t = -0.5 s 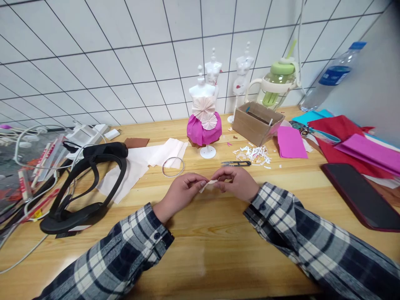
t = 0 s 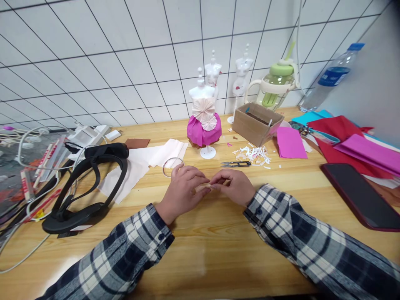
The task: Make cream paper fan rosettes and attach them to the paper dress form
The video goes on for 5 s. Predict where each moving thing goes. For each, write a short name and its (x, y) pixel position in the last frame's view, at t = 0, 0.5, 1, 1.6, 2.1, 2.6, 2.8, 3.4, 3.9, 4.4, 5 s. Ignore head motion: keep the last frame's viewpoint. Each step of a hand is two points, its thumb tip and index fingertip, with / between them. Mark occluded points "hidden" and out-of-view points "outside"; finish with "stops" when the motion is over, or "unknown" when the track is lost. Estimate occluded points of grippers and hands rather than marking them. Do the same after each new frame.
folded cream paper strip: (209, 185) (209, 184) (207, 185) (206, 182) (200, 177) (201, 178) (202, 179) (202, 181) stops
black thread snips: (238, 163) (238, 163) (238, 163) (234, 172) (219, 177) (213, 180) (213, 181) (213, 181) (213, 182) (211, 181) (226, 177)
left hand: (210, 188)/(209, 183) (209, 189)/(210, 182) (206, 186)/(208, 186) (206, 182)/(206, 183) (203, 178)/(202, 177) (203, 178)/(202, 177) (204, 179)/(204, 179) (204, 181)/(204, 180) (205, 182)/(206, 182) stops
right hand: (212, 185)/(211, 185) (212, 185)/(208, 180) (218, 179)/(217, 173) (230, 174)/(232, 168) (214, 177)/(217, 173) (210, 183)/(212, 184) (210, 184)/(211, 185) (209, 184)/(212, 185) (208, 184)/(211, 186) (207, 183)/(213, 189) (210, 182)/(208, 175)

